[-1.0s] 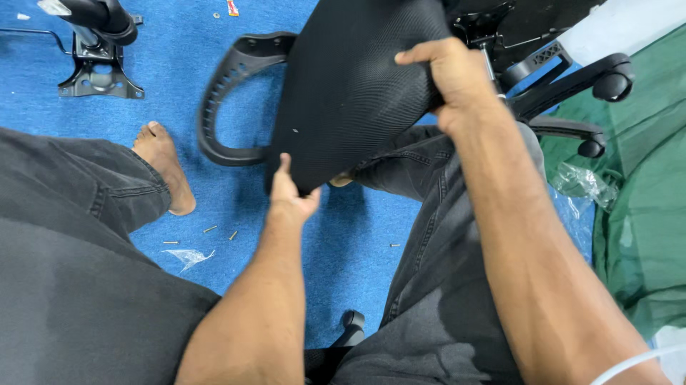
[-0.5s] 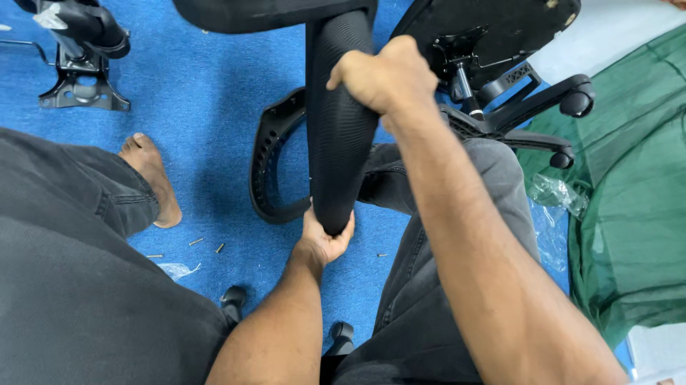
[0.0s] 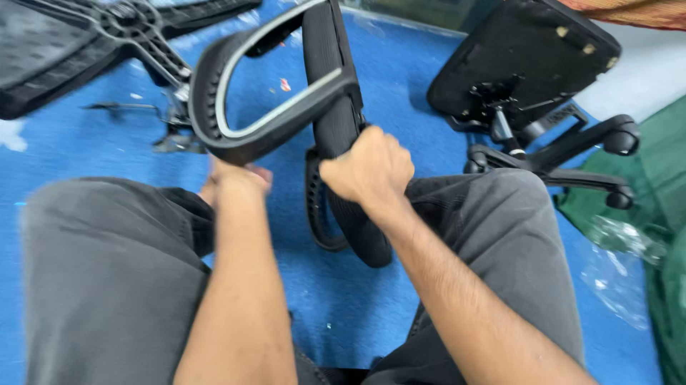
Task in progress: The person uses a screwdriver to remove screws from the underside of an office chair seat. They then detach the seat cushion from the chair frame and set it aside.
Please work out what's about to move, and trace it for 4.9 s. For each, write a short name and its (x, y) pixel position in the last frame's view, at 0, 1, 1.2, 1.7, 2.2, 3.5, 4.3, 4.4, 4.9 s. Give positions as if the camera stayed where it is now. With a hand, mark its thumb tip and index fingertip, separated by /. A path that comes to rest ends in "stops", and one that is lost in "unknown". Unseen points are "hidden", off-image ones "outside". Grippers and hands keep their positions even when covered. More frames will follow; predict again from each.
black chair seat with armrests: (338, 134) (325, 152) (324, 158) (327, 157) (359, 154) (315, 192) (302, 178) stops
black-handled screwdriver: hidden hidden hidden (406, 281) hidden (371, 238) (336, 224) stops
left hand: (229, 164)/(246, 175) (327, 129)/(271, 108) (323, 134)/(266, 119) (319, 125)/(292, 116) (293, 148)/(291, 142) (252, 175)/(227, 181) (233, 171)/(214, 157) (250, 204)/(232, 195) (259, 220)/(225, 212)
right hand: (326, 159)/(364, 147) (355, 219)/(356, 250) (366, 238)/(351, 268) (375, 247)/(362, 245) (434, 217)/(426, 215) (352, 257)/(361, 268) (331, 243)/(342, 248) (332, 244)/(345, 245) (330, 250)/(345, 251)

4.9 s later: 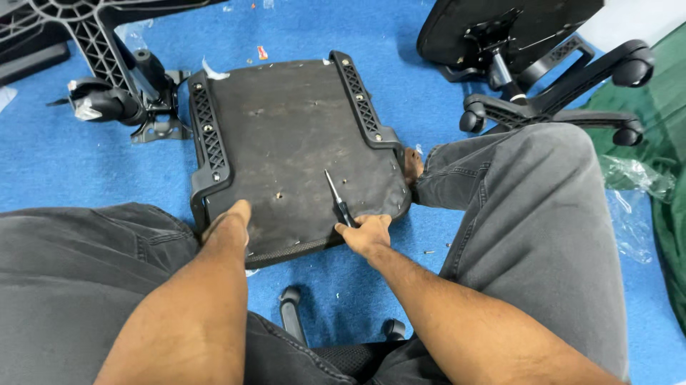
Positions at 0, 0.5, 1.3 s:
black-handled screwdriver: (340, 202) (336, 191) (267, 170)
left hand: (260, 202)/(223, 197) (325, 198)/(307, 216) (287, 168)/(275, 176)
right hand: (337, 226)/(353, 225) (336, 217)/(349, 213) (426, 96)/(404, 92)

